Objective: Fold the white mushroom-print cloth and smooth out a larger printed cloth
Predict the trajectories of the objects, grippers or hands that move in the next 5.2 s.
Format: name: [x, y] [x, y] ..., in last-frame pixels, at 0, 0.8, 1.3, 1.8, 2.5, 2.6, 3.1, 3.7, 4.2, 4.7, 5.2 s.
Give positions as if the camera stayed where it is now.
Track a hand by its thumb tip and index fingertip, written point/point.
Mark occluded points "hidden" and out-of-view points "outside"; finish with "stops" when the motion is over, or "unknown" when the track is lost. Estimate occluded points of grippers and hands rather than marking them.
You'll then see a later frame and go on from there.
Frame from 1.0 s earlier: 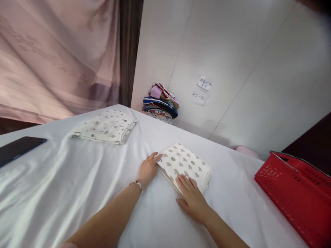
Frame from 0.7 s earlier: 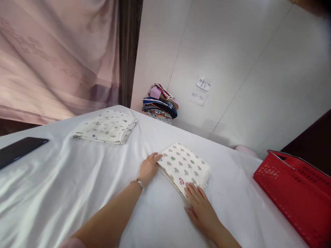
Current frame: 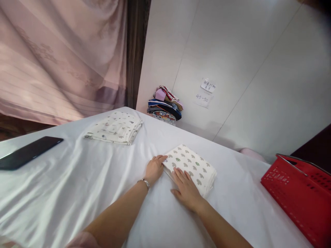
white mushroom-print cloth: [190, 168] [189, 171] [190, 172] [184, 169] [181, 169] [182, 170] [186, 169] [187, 165] stops
left hand: [160, 164]/[167, 156] [160, 164]/[167, 157] [161, 161]/[166, 153] [156, 156]/[160, 151] [153, 157]/[158, 151] [153, 158]/[157, 151] [156, 160]/[162, 154] [156, 161]/[162, 155] [170, 165]/[174, 162] stops
right hand: [174, 190]/[171, 171] [198, 213]/[191, 195] [216, 198]/[216, 187] [209, 190]/[211, 185] [207, 169]/[207, 167] [205, 170]/[205, 169] [209, 166]/[210, 163] [173, 186]/[173, 169] [173, 187]/[173, 168] [182, 167]/[183, 158] [181, 167]/[183, 159]

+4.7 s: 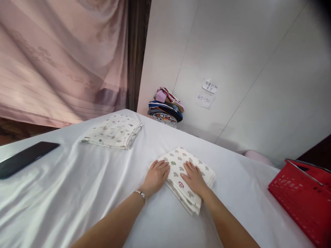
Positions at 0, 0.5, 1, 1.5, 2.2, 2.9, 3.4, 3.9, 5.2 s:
white mushroom-print cloth: [184, 176] [184, 176] [184, 176] [187, 178] [190, 211] [207, 247] [197, 245] outside outside
left hand: [168, 171]/[172, 168] [168, 171]/[172, 167] [168, 170]/[172, 167] [167, 170]/[170, 166] [166, 173]/[162, 164] [162, 218]/[161, 220] [158, 219]/[159, 217] [159, 229]/[159, 214] [173, 217]/[164, 218]
right hand: [182, 174]/[183, 163] [182, 174]/[183, 164] [196, 166]/[198, 160] [200, 167]/[202, 164] [211, 206]/[215, 192] [174, 218]/[170, 199] [168, 235]/[164, 209] [175, 224]/[166, 218] [179, 221]/[174, 212]

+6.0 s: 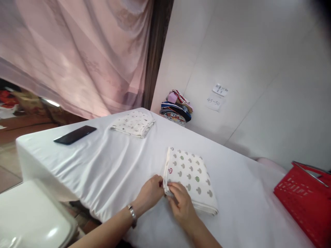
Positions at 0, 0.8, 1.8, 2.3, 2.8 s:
white mushroom-print cloth: [190, 178] [185, 176] [197, 157] [198, 159] [192, 160]
left hand: [162, 186]/[163, 187] [178, 171]/[179, 162] unknown
right hand: [171, 197]/[166, 187] [196, 173]/[197, 164] [204, 167]/[202, 161] [208, 169]/[211, 164] [201, 169]/[196, 157]

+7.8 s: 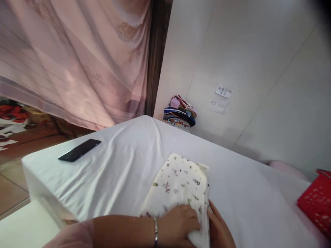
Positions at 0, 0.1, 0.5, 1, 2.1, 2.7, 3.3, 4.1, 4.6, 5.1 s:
larger white cloth with mixed prints: [178, 196] [176, 195] [179, 198] [160, 189] [196, 223] [192, 218] [192, 224] [196, 219] [217, 139] [209, 141]
left hand: outside/[198, 236] outside/[200, 232] [190, 192]/[190, 196] unknown
right hand: [209, 208]/[204, 198] [209, 210]/[205, 198] [210, 210]/[209, 198] [199, 216]/[200, 198] [242, 198]/[243, 191] [240, 225]/[229, 208] outside [272, 242]/[263, 232] unknown

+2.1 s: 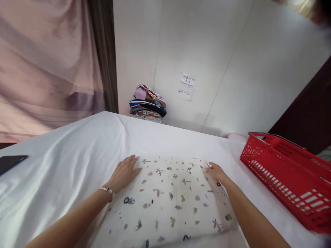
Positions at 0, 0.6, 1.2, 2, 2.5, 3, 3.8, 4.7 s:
larger white cloth with mixed prints: [171, 203] [164, 201] [161, 207] [166, 201] [181, 124] [173, 128] [169, 156] [174, 157]
left hand: [139, 168]/[138, 160] [141, 159]/[142, 160] [124, 176]/[130, 173] [116, 198]/[133, 186] [146, 76]/[148, 75] [138, 128]/[144, 130] [127, 180]/[127, 171] [134, 173]/[135, 164]
right hand: [206, 169]/[207, 163] [201, 190]/[192, 180] outside/[202, 247] [220, 193]/[216, 188] unknown

